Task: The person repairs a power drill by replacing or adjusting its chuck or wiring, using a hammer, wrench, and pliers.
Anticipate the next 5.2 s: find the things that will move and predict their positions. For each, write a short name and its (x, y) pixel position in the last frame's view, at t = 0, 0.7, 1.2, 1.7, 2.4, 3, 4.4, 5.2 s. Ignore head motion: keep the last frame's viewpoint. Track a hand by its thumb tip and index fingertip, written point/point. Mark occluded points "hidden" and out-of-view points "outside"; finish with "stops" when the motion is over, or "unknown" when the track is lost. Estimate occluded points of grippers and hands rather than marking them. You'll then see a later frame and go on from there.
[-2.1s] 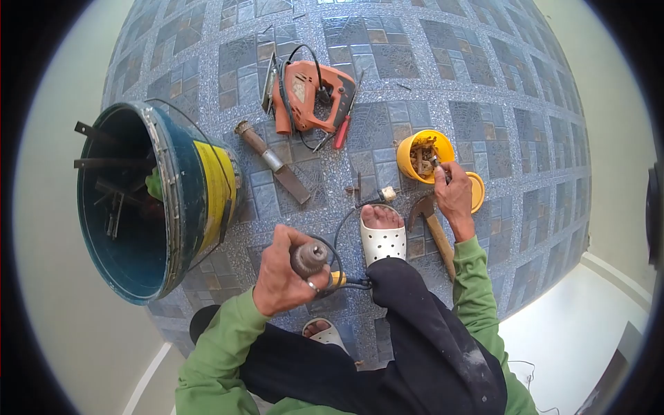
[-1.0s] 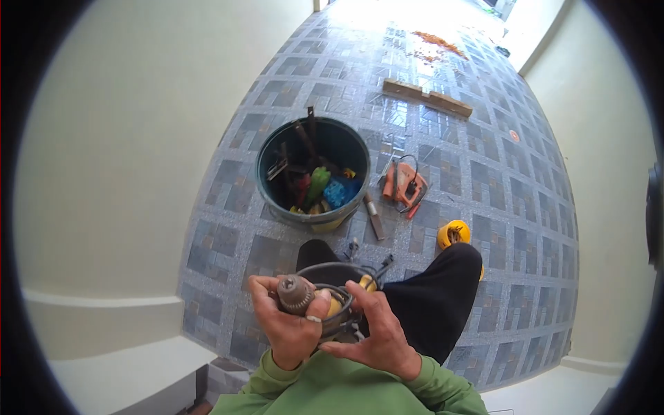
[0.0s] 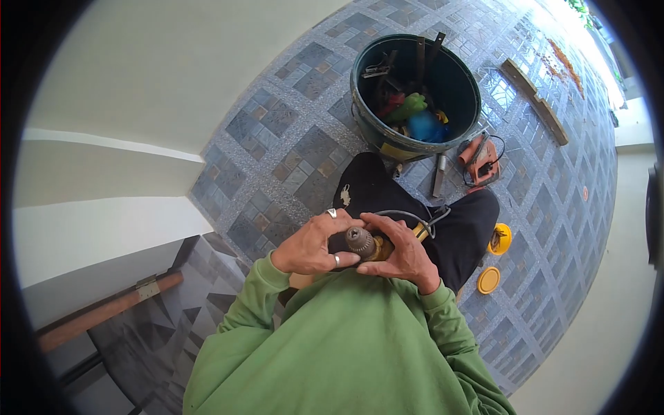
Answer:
yellow corded power drill: (376, 245) (402, 259) (413, 272) (411, 271) (407, 265) (408, 267) (389, 251) (385, 257)
left hand: (357, 258)/(363, 227) (386, 282)/(389, 250) (403, 300)/(408, 271) (397, 298)/(403, 266) (390, 287)/(393, 259) (395, 284)/(394, 253) (393, 271)/(380, 231) (373, 268)/(374, 235)
right hand: (360, 273)/(365, 215) (376, 279)/(384, 240) (393, 296)/(400, 255) (383, 290)/(401, 256) (388, 289)/(408, 242) (393, 288)/(409, 242) (369, 277)/(380, 239) (368, 272)/(372, 238)

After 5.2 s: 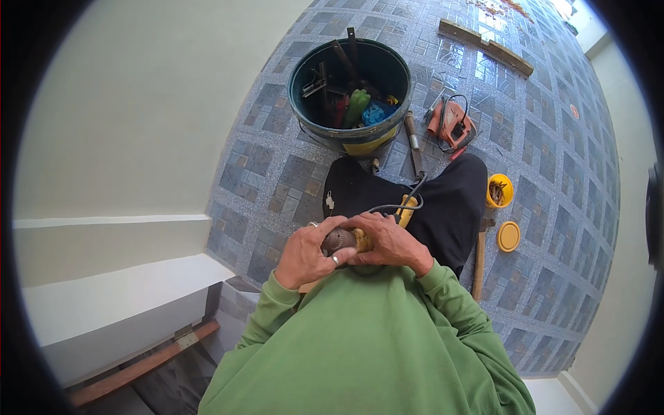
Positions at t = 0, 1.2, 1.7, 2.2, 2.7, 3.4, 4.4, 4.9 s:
yellow corded power drill: (361, 240) (361, 238) (363, 240) (368, 236) (346, 224) (333, 212) (338, 201) (342, 206)
left hand: (350, 252)/(341, 223) (353, 251)/(348, 223) (358, 251)/(350, 226) (360, 255)/(352, 218) (340, 235)/(331, 203) (315, 206)/(305, 211) (320, 206)/(328, 197) (324, 218)/(332, 199)
right hand: (351, 259)/(346, 228) (353, 258)/(346, 226) (355, 260)/(347, 227) (357, 258)/(352, 224) (340, 247)/(338, 218) (317, 231)/(320, 204) (370, 101)/(373, 88) (342, 116)/(346, 100)

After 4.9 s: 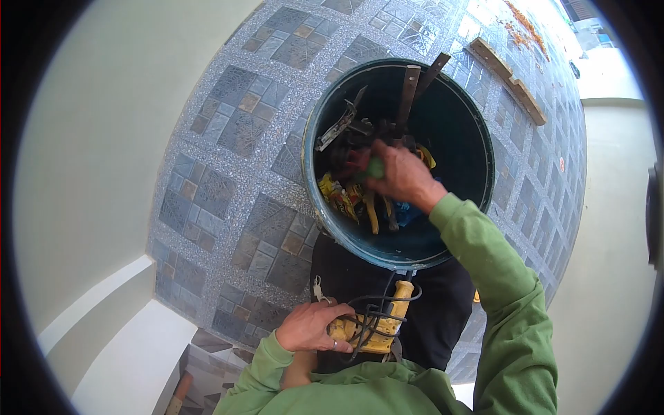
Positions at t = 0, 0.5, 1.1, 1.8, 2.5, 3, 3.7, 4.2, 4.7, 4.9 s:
blue plastic bag: (407, 212) (407, 212) (407, 212) (407, 212) (407, 212) (407, 212) (407, 212) (407, 212) (400, 188) (404, 184)
green plastic bottle: (377, 166) (355, 201) (354, 194) stops
pair of black bar clamps: (399, 122) (399, 122) (399, 122) (397, 148) (414, 176) (411, 196) (405, 128) (376, 131) stops
left hand: (349, 350)/(350, 312) (349, 347)/(348, 312) (348, 347)/(347, 313) (348, 345)/(346, 311) (346, 341)/(346, 310) (350, 333)/(345, 304) (347, 338)/(345, 306) stops
right hand: (369, 184)/(376, 155) (370, 230)/(367, 194) (403, 142)/(419, 131) (397, 156)/(404, 152) (438, 221)/(446, 212) (434, 233)/(439, 228) (435, 135)/(438, 113) (421, 120)/(432, 124) (417, 190)/(413, 186) (424, 193)/(422, 192)

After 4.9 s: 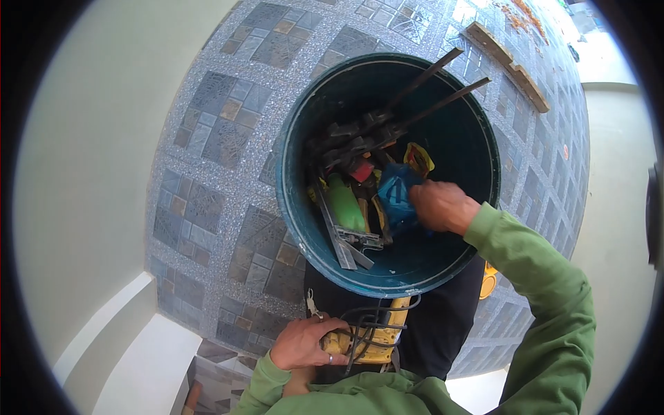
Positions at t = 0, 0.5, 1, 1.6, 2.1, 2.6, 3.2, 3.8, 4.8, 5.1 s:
yellow corded power drill: (367, 341) (369, 341) (368, 338) (369, 335) (381, 339) stops
blue plastic bag: (399, 195) (470, 184) (465, 173) (568, 213) (534, 231) (450, 243) (452, 254) (455, 273) stops
green plastic bottle: (345, 205) (345, 205) (345, 205) (345, 205) (345, 205) (345, 205) (345, 205) (345, 205) (384, 213) (397, 215)
metal try square: (334, 234) (334, 234) (334, 234) (334, 234) (334, 234) (334, 234) (334, 234) (334, 234) (360, 198) (366, 188)
metal staple gun: (359, 238) (359, 238) (359, 238) (359, 238) (359, 238) (359, 238) (359, 238) (359, 238) (426, 183) (445, 167)
wooden-handled brush: (371, 220) (371, 220) (371, 220) (371, 220) (371, 220) (371, 220) (371, 220) (397, 221) (429, 218) (429, 218)
left hand: (346, 360)/(344, 326) (346, 360)/(344, 324) (344, 360)/(339, 324) (349, 364)/(351, 306) (358, 366)/(360, 317) stops
right hand: (422, 205)/(420, 202) (511, 182)/(509, 166) (479, 145)/(477, 142) (580, 183)/(568, 173) (543, 236)/(539, 249) (451, 248)/(449, 249) (495, 219)/(485, 219) (396, 202)/(404, 182) (350, 222)/(353, 213) (404, 222)/(399, 196)

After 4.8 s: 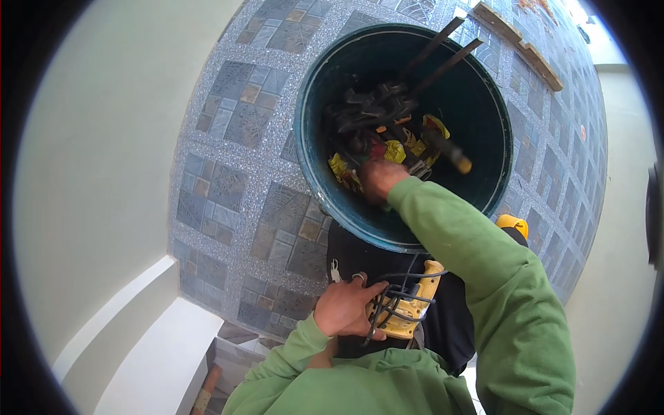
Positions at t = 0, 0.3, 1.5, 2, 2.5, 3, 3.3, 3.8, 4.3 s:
green plastic bottle: (403, 176) (416, 177) (439, 138) stops
yellow and red packet: hidden (372, 172) (372, 172) (395, 146) (415, 139) (407, 174) (364, 157) stops
metal try square: (376, 162) (384, 154) (417, 157) stops
metal staple gun: (441, 144) (459, 129) (465, 146) stops
small red and dark container: (373, 148) (373, 148) (373, 148) (373, 148) (373, 148) (373, 148) (374, 164) (374, 197) (387, 190)
right hand: (371, 190)/(373, 182) (423, 183)/(417, 160) (401, 156)/(393, 157) (412, 137)/(406, 125) (433, 123)/(433, 117) (404, 182)/(410, 181) (359, 151)/(360, 145) (367, 183)/(375, 174) (371, 173)/(383, 160)

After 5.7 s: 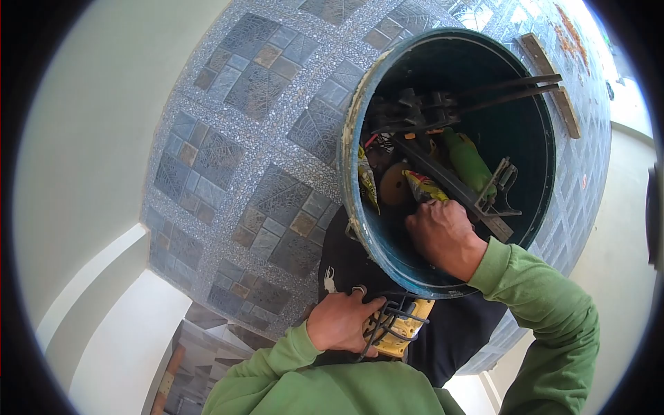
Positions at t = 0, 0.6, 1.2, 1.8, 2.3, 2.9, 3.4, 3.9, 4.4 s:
brown abrasive disc: (394, 185) (394, 185) (394, 185) (399, 194) (403, 204) (432, 155) (417, 153) (431, 148) (384, 169)
right hand: (424, 233)/(424, 232) (428, 230)/(436, 232) (392, 215)/(391, 210) (398, 202)/(399, 203) (412, 229)/(411, 217) (453, 169)/(454, 154) (431, 175)/(433, 164) (449, 166)/(451, 152) (508, 154)/(511, 156)

